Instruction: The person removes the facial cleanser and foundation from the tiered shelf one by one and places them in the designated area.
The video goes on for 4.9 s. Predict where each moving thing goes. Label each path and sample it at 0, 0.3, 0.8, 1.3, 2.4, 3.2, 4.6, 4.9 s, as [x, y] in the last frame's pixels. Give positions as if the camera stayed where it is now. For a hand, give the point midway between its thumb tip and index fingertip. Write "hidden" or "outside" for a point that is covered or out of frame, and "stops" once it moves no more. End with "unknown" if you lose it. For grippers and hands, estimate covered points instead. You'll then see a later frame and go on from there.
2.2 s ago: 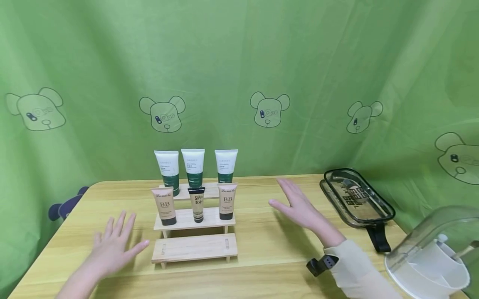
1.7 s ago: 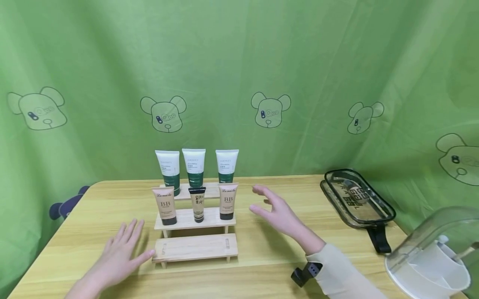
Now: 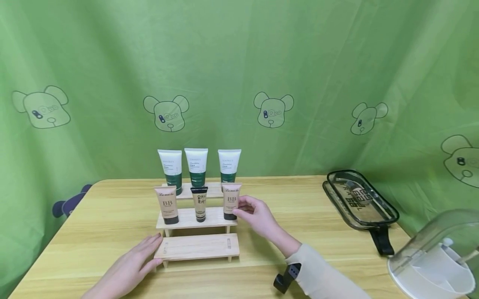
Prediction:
beige BB cream tube: [231, 202] [242, 198] [264, 190] [265, 196] [261, 202] [262, 203] hidden [262, 204]
right hand: [245, 206] [255, 204] [277, 197] [279, 199] [275, 204] [277, 204] [239, 198] [225, 203]

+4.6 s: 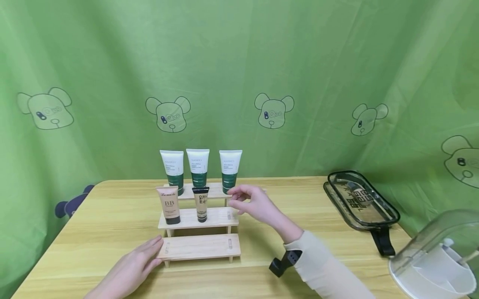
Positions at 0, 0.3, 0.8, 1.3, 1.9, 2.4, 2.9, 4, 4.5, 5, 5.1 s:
slim beige and black foundation tube: [201, 204] [201, 204] [201, 204] [201, 204] [204, 204] [225, 203] [258, 197] [285, 201] stops
right hand: [240, 199] [227, 203] [217, 203] [216, 205] [219, 205] [239, 203] [270, 198] [296, 200] stops

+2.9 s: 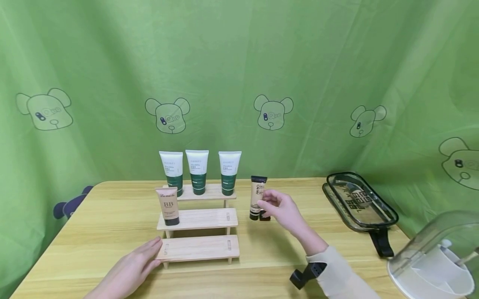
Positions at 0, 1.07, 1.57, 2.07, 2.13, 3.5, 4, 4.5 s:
slim beige and black foundation tube: [257, 198] [284, 202] [285, 204] stops
right hand: [269, 199] [296, 201] [296, 202] [297, 201] [298, 201] [293, 182] [260, 175] [220, 189]

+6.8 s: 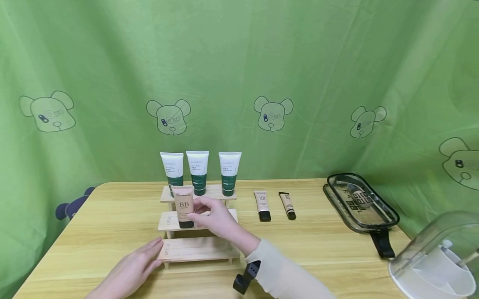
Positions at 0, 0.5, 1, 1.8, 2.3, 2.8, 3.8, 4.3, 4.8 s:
pinkish beige BB cream tube: [184, 207] [214, 204] [250, 199] [303, 191] [309, 200] [310, 205] stops
right hand: [200, 210] [229, 209] [264, 204] [316, 194] [322, 202] [323, 206] [325, 208] [322, 197] [304, 182]

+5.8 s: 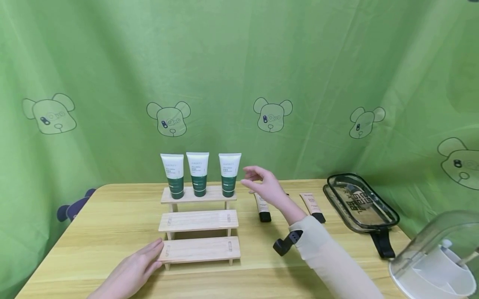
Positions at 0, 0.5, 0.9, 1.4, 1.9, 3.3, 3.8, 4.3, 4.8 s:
white and green facial cleanser tube: [229, 175] [229, 175] [229, 175] [229, 174] [236, 177] [264, 246] [271, 255] [274, 258] [275, 259]
right hand: [254, 175] [244, 177] [243, 177] [243, 177] [250, 179] [278, 245] [284, 253] [288, 255] [291, 255]

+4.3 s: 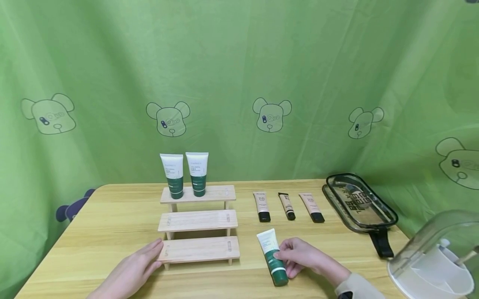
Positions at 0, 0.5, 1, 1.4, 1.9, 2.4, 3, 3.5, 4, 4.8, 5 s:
white and green facial cleanser tube: [198, 174] [198, 174] [198, 174] [198, 174] [198, 174] [198, 174] [198, 174] [198, 174] [199, 174] [226, 183] [237, 187]
right hand: [287, 255] [290, 255] [292, 250] [292, 224] [267, 194] [234, 180] [217, 177] [214, 175] [215, 175] [240, 183] [251, 188]

